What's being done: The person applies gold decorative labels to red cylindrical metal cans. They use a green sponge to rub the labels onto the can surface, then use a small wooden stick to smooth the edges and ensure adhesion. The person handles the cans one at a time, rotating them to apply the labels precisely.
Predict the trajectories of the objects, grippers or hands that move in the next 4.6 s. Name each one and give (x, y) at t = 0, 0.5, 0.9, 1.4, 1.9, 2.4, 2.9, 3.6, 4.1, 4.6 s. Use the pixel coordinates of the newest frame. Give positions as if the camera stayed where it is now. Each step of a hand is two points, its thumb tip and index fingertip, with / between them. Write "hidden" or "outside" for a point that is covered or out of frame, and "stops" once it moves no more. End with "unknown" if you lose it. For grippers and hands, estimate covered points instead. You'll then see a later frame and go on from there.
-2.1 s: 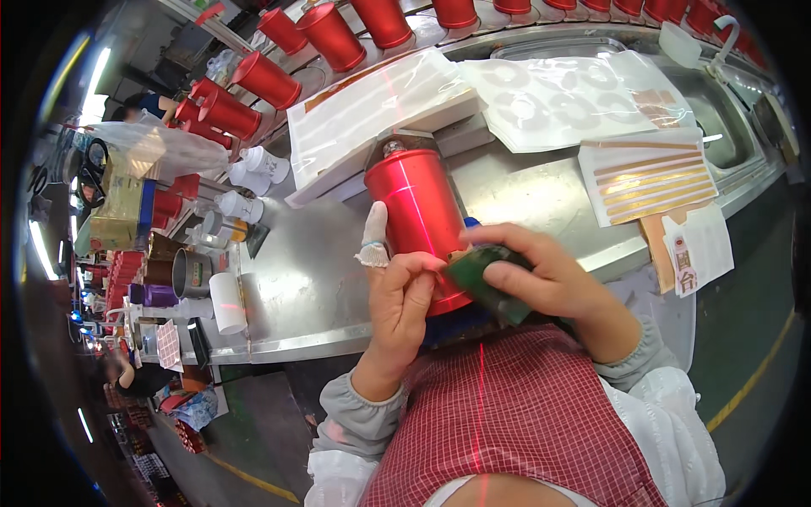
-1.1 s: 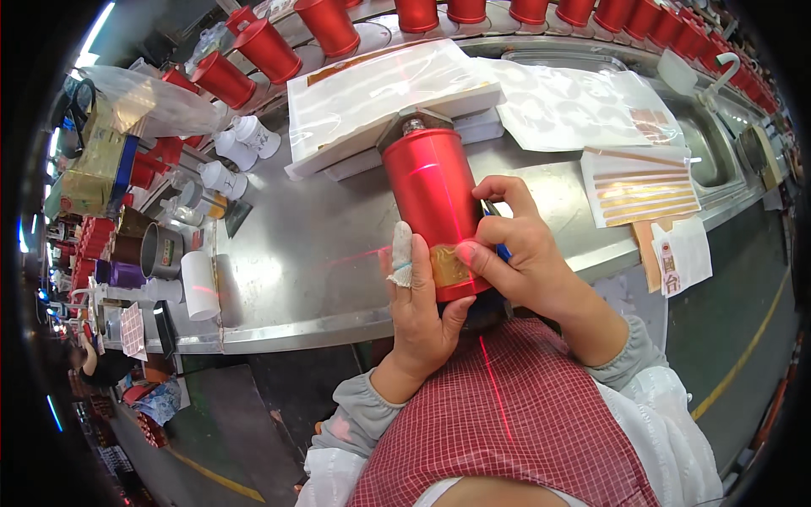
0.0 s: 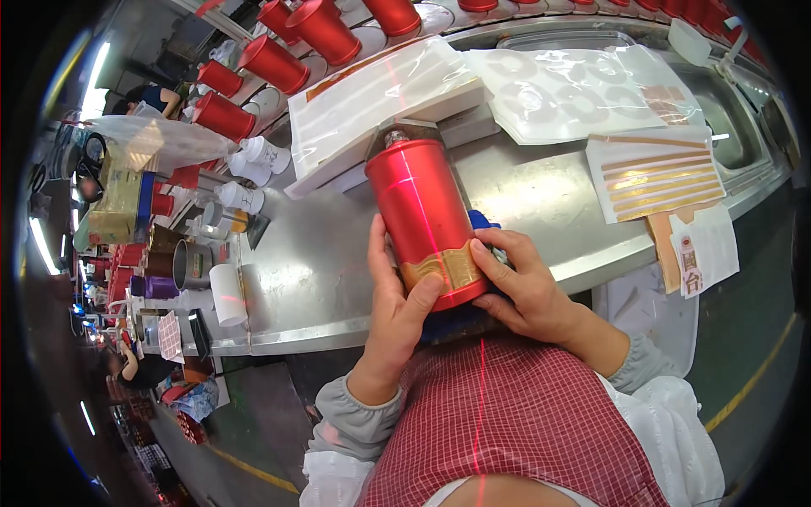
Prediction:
flat green scraper: hidden (519, 273) (496, 270) (506, 272) (503, 272) (436, 274) (450, 247) (464, 262) (465, 204) (459, 210)
left hand: (437, 273)/(383, 218) (423, 281)/(386, 226) (438, 276)/(388, 222) (430, 270)/(386, 224) (463, 319)/(457, 285) (463, 296)/(393, 243) (457, 298)/(395, 246) (461, 299)/(389, 247) (463, 304)/(391, 249) (463, 299)/(386, 244)
right hand: (480, 302)/(469, 245) (515, 273)/(498, 237) (491, 254)/(474, 231) (504, 257)/(499, 238) (500, 257)/(500, 237) (441, 268)/(445, 243) (459, 278)/(455, 266) (477, 289)/(463, 269) (472, 262)/(462, 244) (474, 277)/(465, 261)

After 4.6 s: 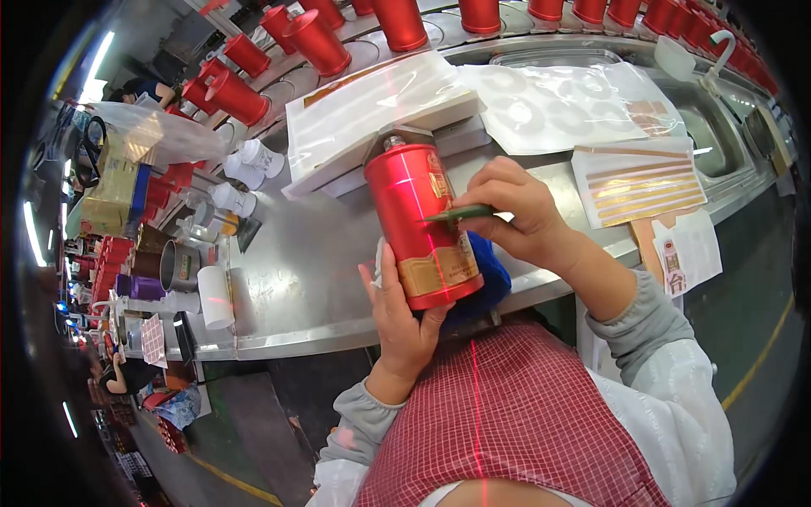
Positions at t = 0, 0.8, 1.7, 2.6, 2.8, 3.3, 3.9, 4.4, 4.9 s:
flat green scraper: (457, 214) (468, 265) (466, 213) (466, 231) (468, 218) (471, 299) (470, 228) (465, 262) (477, 291)
right hand: (470, 278)/(462, 262) (468, 261)/(465, 247) (473, 247)/(467, 230) (475, 253)/(473, 237) (475, 266)/(471, 249) (476, 266)/(470, 249) (480, 248)/(478, 229) (483, 266)/(478, 246) (482, 274)/(473, 252)

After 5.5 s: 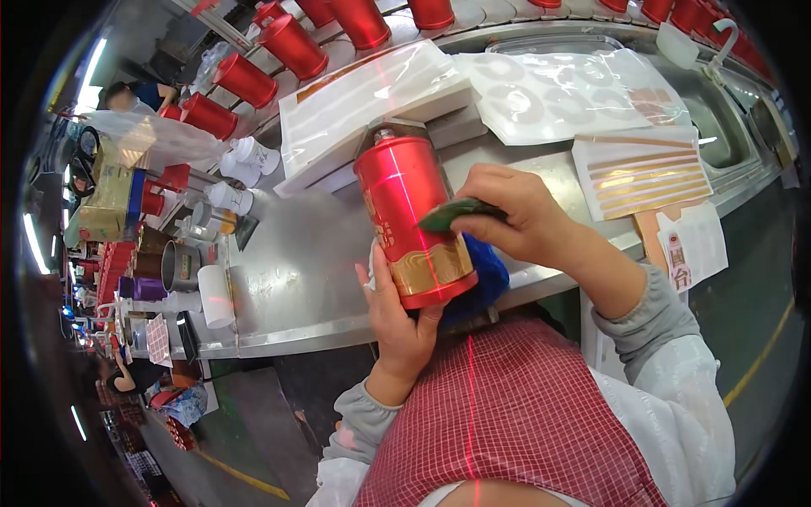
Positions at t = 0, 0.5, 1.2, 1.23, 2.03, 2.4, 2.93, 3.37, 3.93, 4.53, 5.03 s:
flat green scraper: (457, 213) (455, 254) (460, 292) (468, 282) (463, 210) (469, 287) (475, 258) (466, 263) (468, 297) (469, 220) (472, 244)
right hand: (462, 232)/(459, 216) (461, 264)/(454, 250) (473, 300)/(457, 289) (470, 278)/(456, 264) (470, 255)/(463, 237) (482, 298)/(471, 285) (477, 267)/(468, 250) (469, 257)/(466, 239) (469, 266)/(461, 246) (475, 259)/(465, 239) (475, 257)/(467, 242)

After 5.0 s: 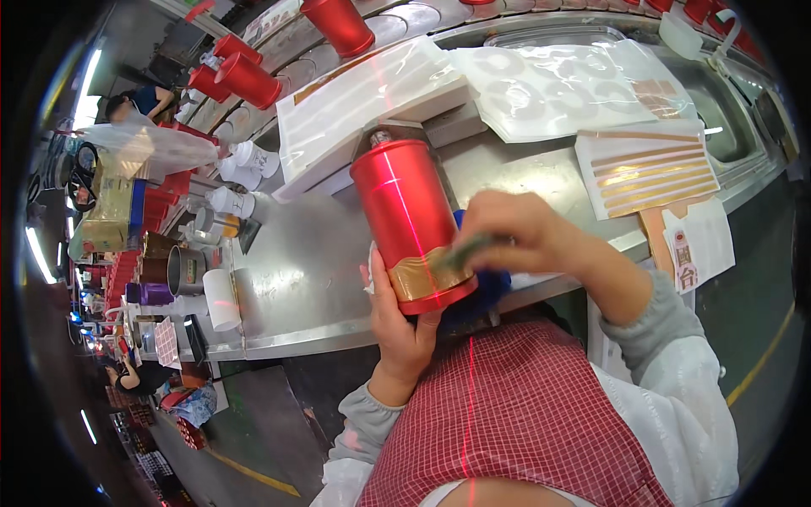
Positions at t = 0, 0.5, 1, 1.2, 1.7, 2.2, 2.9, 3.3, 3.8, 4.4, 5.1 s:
flat green scraper: (469, 251) (469, 258) (473, 259) (471, 295) (475, 287) (455, 223) (442, 221) (501, 210) (560, 200) (527, 225) (499, 228)
left hand: (447, 303)/(372, 254) (447, 306)/(371, 256) (456, 306)/(374, 255) (447, 309)/(371, 258) (445, 304)/(368, 254) (429, 306)/(370, 254) (430, 329)/(402, 303) (440, 316)/(437, 273) (416, 315)/(417, 293) (379, 265)/(354, 213) (402, 266)/(412, 218)
right hand: (473, 264)/(463, 249) (473, 285)/(463, 269) (473, 263)/(463, 248) (477, 275)/(466, 263) (476, 276)/(469, 261) (470, 234)/(467, 213) (444, 222)/(426, 198) (623, 159)/(598, 137) (557, 187)/(546, 141) (521, 214)/(513, 187) (493, 224)/(479, 192)

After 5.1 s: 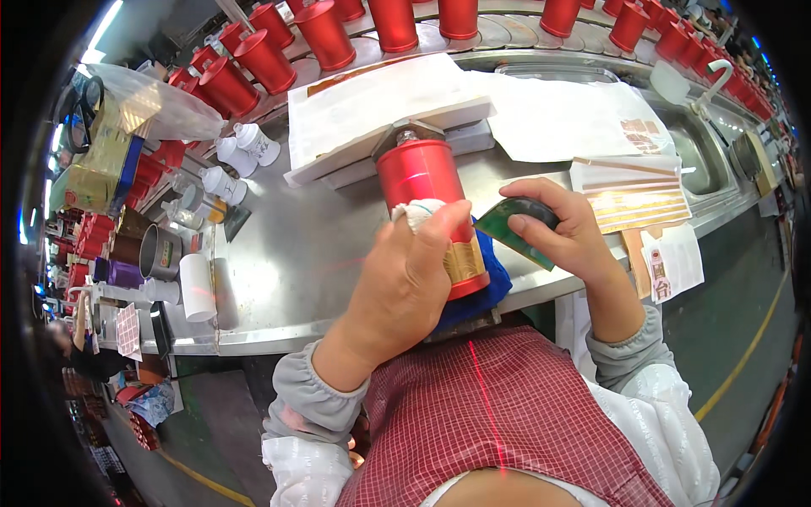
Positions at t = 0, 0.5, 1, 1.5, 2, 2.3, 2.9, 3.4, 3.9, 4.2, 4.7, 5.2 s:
flat green scraper: (520, 228) (471, 189) (552, 166) (593, 156) (584, 169) (575, 181) (552, 212) hidden hidden hidden hidden hidden
thin gold decal strip: (625, 166) (625, 166) (625, 166) (625, 166) (625, 166) (636, 166) (610, 219) (525, 255) (527, 253) (528, 252) (523, 259) (500, 276)
left hand: (433, 253)/(460, 204) (447, 300)/(405, 237) (439, 298)/(379, 237) unknown
right hand: (515, 224)/(505, 194) (466, 216)/(463, 185) (606, 170)/(610, 154) (582, 164)/(586, 156) (603, 152)/(597, 145) (587, 165)/(589, 159) (539, 250)/(546, 243) (478, 292)/(488, 280) (480, 290)/(490, 275) (481, 288)/(491, 273) (492, 297)/(497, 279) (510, 282)/(514, 274)

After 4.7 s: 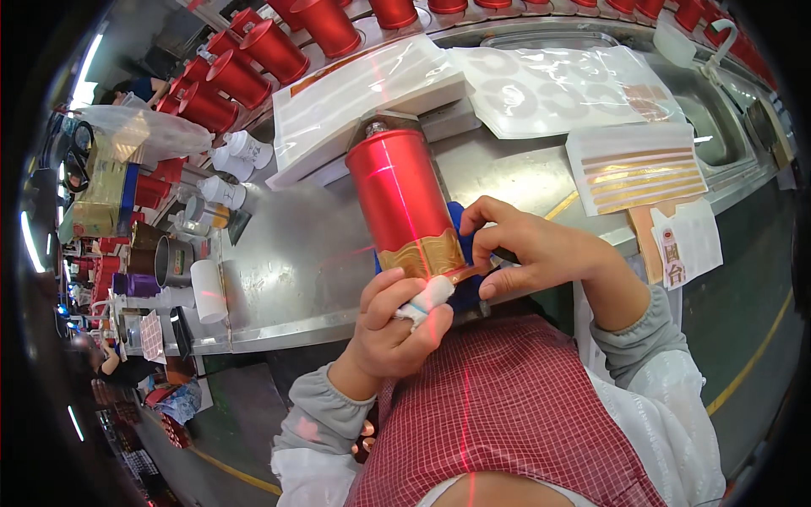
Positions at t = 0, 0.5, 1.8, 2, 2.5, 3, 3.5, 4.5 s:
thin gold decal strip: (507, 251) (481, 271) (483, 267) (486, 264) (490, 261) (483, 261) stops
left hand: (437, 312)/(446, 313) (423, 310)/(404, 297) (427, 310)/(438, 314) (434, 307)/(450, 309) (438, 305)/(454, 309) (426, 308)/(444, 306) stops
right hand: (483, 289)/(490, 270) (501, 274)/(507, 264) (520, 262)/(531, 257) (519, 262)/(530, 257) (518, 257)/(531, 255) (511, 260)/(523, 257) (511, 259)/(514, 256) (498, 262)/(503, 258)

